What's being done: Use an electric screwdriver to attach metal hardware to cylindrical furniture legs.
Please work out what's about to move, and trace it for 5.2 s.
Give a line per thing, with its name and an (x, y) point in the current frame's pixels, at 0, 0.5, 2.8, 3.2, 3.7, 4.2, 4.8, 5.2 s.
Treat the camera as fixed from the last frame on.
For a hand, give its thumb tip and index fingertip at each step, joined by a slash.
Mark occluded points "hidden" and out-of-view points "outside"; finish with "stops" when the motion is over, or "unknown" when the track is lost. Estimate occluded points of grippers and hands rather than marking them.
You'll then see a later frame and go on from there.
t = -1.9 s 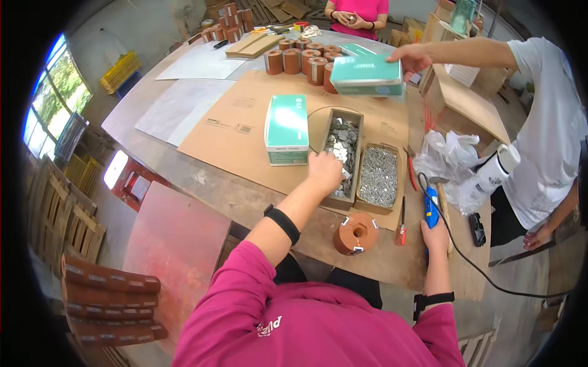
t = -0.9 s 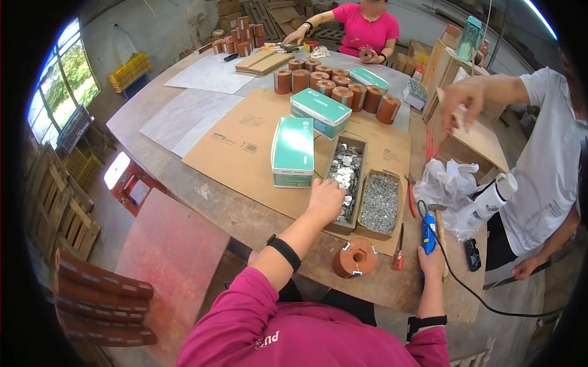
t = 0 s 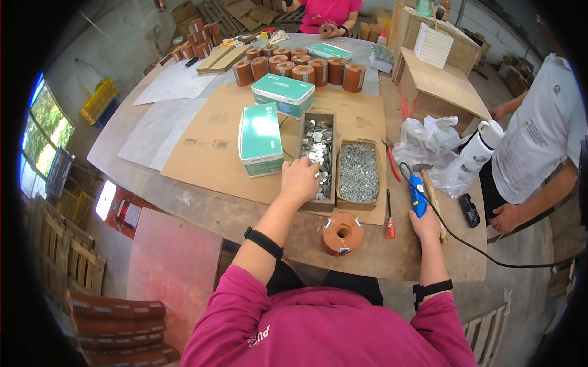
blue electric screwdriver: (418, 197) (416, 197) (418, 198) (417, 197) (417, 196) (462, 195) (454, 250) (451, 246)
small silver screw: hidden hidden hidden hidden hidden (343, 244) (345, 265) (346, 260)
left hand: (319, 176)/(319, 168) (320, 180)/(317, 176) (344, 254)/(343, 233) (358, 184)/(357, 177) (365, 174)/(359, 169) (341, 248)/(343, 242) (342, 270)/(340, 264) (344, 265)/(343, 260)
right hand: (413, 212)/(429, 204) (411, 214)/(427, 204) (413, 213)/(430, 204) (412, 212)/(425, 206) (411, 213)/(428, 203) (452, 204)/(454, 179) (461, 254)/(466, 197) (442, 255)/(460, 195)

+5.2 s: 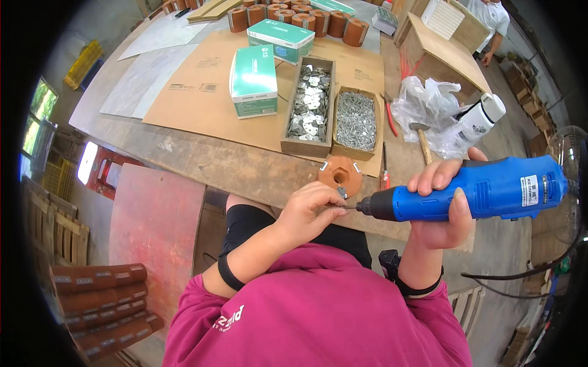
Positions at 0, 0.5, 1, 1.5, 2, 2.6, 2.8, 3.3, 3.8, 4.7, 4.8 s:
blue electric screwdriver: (469, 193) (451, 157) (447, 151) (439, 134) (433, 125) (429, 135) (430, 134) (452, 167) (415, 187) (422, 186) (423, 184)
small metal plate: (342, 192) (343, 195) (342, 196) (342, 195) (342, 195) (342, 194) (342, 195) (339, 189) (337, 183) (332, 170) (333, 169)
small silver screw: (344, 207) (341, 189) (338, 187) hidden hidden hidden hidden hidden hidden hidden hidden
left hand: (341, 212)/(341, 206) (332, 198)/(344, 185) (338, 202)/(344, 186) (347, 203)/(345, 180) (346, 205)/(343, 187) (345, 204)/(341, 186) (344, 205)/(341, 186) (342, 202)/(341, 179) (333, 204)/(335, 186) (342, 207)/(337, 158) (343, 207)/(337, 156)
right hand: (463, 199)/(476, 142) (399, 157)/(429, 115) (389, 155)/(421, 114) (366, 155)/(397, 116) (362, 149)/(389, 114) (355, 163)/(379, 117) (363, 164)/(379, 116) (434, 167)/(445, 141) (389, 188)/(410, 170) (397, 186)/(418, 169) (397, 185)/(418, 168)

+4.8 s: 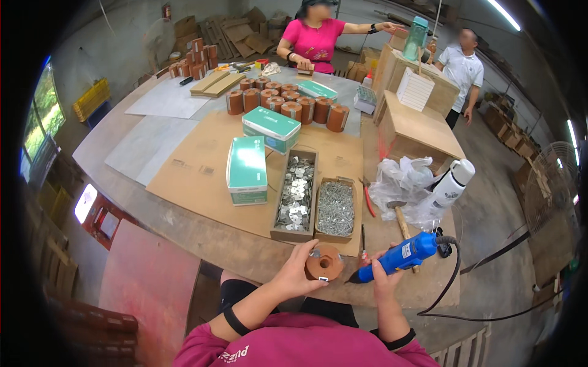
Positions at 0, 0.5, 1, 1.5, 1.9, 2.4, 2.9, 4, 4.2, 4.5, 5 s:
small metal plate: hidden hidden hidden (318, 236) (321, 254) (324, 274) stops
left hand: (325, 283)/(319, 241) (295, 208)/(295, 200) (298, 222)/(297, 214) (321, 241)/(322, 234) (325, 277)/(327, 274) (325, 281)/(326, 266) (323, 281)/(325, 269) (335, 225)/(337, 214) (332, 222)/(335, 215) stops

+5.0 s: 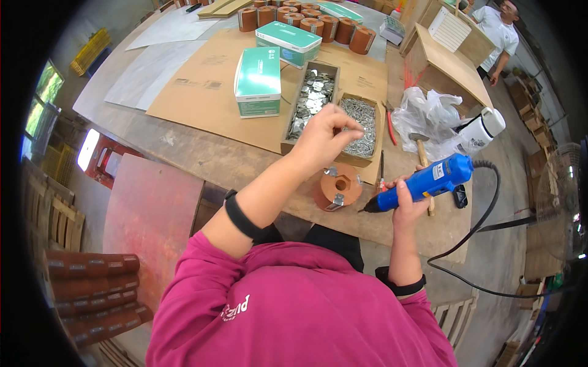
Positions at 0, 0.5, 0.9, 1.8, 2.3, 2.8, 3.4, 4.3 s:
blue electric screwdriver: (423, 183) (463, 208) (459, 214) (460, 198) (449, 173) (449, 177) (437, 149) (427, 140)
small silver screw: (362, 132) (342, 202) (343, 206) (348, 204) hidden hidden hidden hidden
left hand: (356, 134)/(356, 130) (335, 203)/(337, 198) (333, 208)/(334, 201) (337, 210)/(348, 200) (325, 202)/(344, 192) (330, 207)/(345, 193) (343, 211)/(341, 188) (344, 212)/(341, 191)
right hand: (400, 183)/(419, 167) (475, 211)/(487, 167) (469, 219)/(483, 168) (440, 201)/(467, 148) (384, 175)/(420, 132) (377, 178)/(411, 134) (364, 165)/(397, 125) (363, 161)/(387, 122)

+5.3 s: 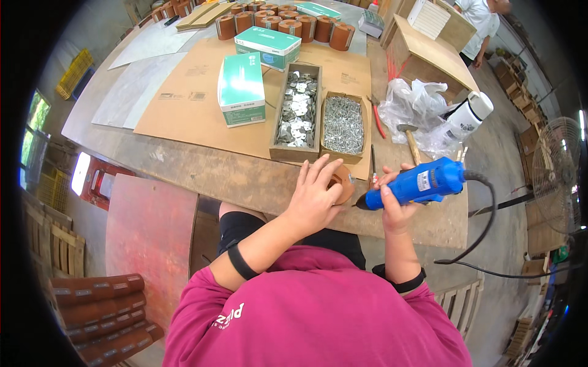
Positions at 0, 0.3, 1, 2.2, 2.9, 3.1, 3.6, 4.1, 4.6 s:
small metal plate: (329, 171) (331, 171) (350, 171) stops
small metal plate: hidden hidden hidden hidden hidden (306, 104) (303, 106) (305, 116) (297, 105)
left hand: (337, 209)/(335, 188) (319, 215)/(320, 183) (335, 175)/(332, 153) (295, 122)/(300, 120) (290, 119)/(296, 116) (305, 107)/(299, 105) (306, 112)/(303, 105) (308, 118)/(305, 115) (299, 105)/(294, 103)
right hand: (383, 187)/(407, 164) (382, 189)/(405, 168) (387, 188)/(410, 169) (382, 189)/(405, 170) (387, 189)/(409, 171) (393, 186)/(413, 170) stops

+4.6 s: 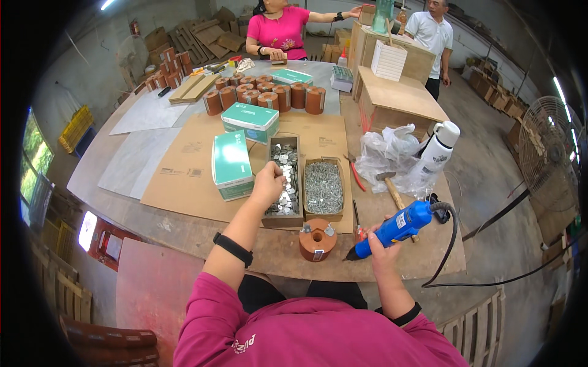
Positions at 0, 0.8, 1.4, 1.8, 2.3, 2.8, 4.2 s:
small metal plate: (281, 177) hidden hidden (319, 248) stops
left hand: (283, 177)/(279, 175) (321, 245)/(325, 237) (322, 254)/(326, 238) (321, 260)/(320, 239) (318, 257)/(316, 242) (319, 259)/(316, 241) (325, 199)/(324, 194)
right hand: (370, 233)/(387, 217) (369, 232)/(386, 213) (372, 229)/(389, 211) (374, 229)/(390, 211) (372, 229)/(388, 211) (371, 229)/(387, 211) (361, 230)/(369, 222)

